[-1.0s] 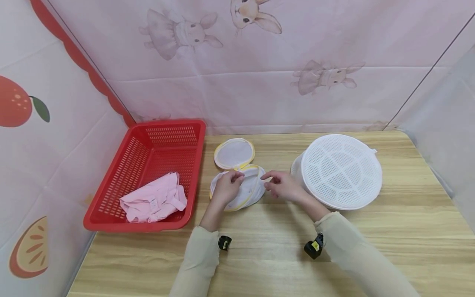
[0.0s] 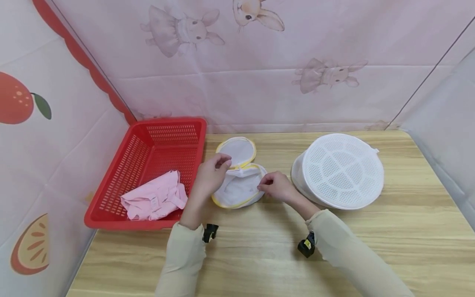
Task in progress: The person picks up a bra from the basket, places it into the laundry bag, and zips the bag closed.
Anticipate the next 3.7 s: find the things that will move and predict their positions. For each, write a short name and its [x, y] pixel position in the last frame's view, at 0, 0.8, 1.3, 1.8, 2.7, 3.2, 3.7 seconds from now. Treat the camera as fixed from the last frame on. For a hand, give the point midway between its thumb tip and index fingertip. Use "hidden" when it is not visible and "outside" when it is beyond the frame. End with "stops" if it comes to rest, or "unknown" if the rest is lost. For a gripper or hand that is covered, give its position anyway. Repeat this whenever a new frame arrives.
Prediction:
pink bra: [154, 198] [154, 198] [154, 198] [154, 198] [175, 198] [141, 198] [141, 196]
left hand: [228, 160] [192, 147] [167, 153] [171, 171] [179, 183] [177, 187] [178, 182]

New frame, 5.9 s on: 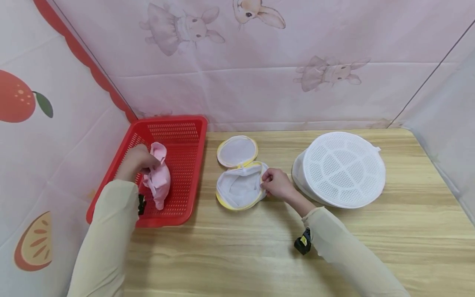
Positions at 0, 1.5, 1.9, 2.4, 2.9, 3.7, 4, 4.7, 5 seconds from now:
pink bra: hidden [157, 167] [159, 154] [178, 140] [214, 145] [245, 172] [248, 175] [253, 184] [254, 184]
yellow-trimmed mesh laundry bag: [242, 186] [241, 185] [243, 185] [245, 185] [246, 186] [254, 195] [257, 196] [262, 198] [264, 198]
right hand: [259, 184] [258, 180] [259, 176] [261, 174] [262, 175] [263, 175] [264, 173] [265, 169] [266, 168]

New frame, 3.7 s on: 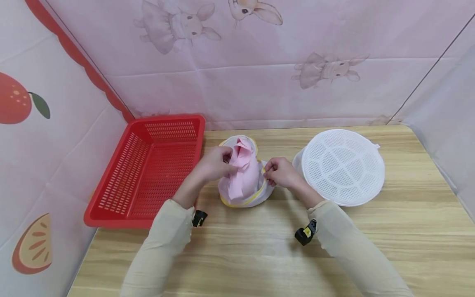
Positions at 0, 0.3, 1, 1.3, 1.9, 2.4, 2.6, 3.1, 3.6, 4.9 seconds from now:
pink bra: [243, 172] [246, 175] [252, 183] [253, 183] [246, 186] [244, 185] [244, 184] [245, 185] [247, 181] [251, 184]
yellow-trimmed mesh laundry bag: [252, 195] [256, 195] [261, 197] [263, 197] [262, 194] stops
left hand: [234, 167] [233, 173] [244, 188] [244, 190] [233, 186] [229, 183] [227, 183] [230, 186] [233, 180] [247, 174]
right hand: [261, 174] [262, 172] [263, 168] [264, 167] [267, 164] [266, 163] [266, 163] [267, 161] [265, 160] [261, 162]

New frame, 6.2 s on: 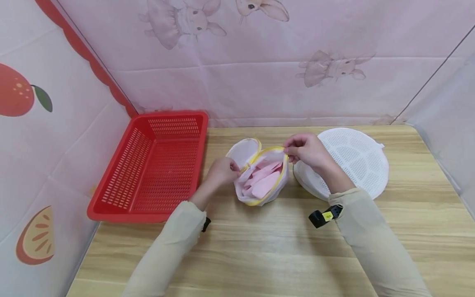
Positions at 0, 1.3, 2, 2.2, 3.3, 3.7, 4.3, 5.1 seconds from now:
left hand: [236, 173] [242, 175] [244, 178] [244, 177] [237, 177] [234, 175] [229, 167] [227, 161]
right hand: [280, 150] [266, 191] [261, 194] [265, 185] [281, 163] [284, 175] [286, 159] [293, 154]

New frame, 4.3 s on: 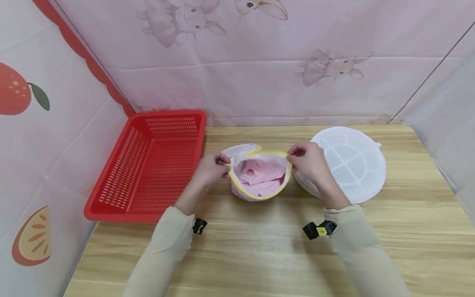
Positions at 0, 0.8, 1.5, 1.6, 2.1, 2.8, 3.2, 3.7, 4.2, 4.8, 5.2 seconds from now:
left hand: [227, 166] [225, 160] [222, 161] [222, 161] [222, 158] [222, 146] [223, 143] [226, 147] [224, 151] [228, 156] [230, 160]

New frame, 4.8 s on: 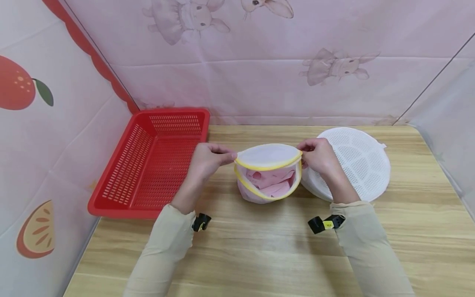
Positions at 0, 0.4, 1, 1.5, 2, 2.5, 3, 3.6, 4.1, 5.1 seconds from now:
left hand: [232, 154] [233, 158] [233, 162] [234, 166] [235, 165] [238, 164] [239, 163] [239, 166] [239, 168] [236, 165]
right hand: [296, 154] [295, 153] [294, 152] [292, 152] [291, 152] [293, 153] [291, 151] [284, 156] [280, 157] [275, 152]

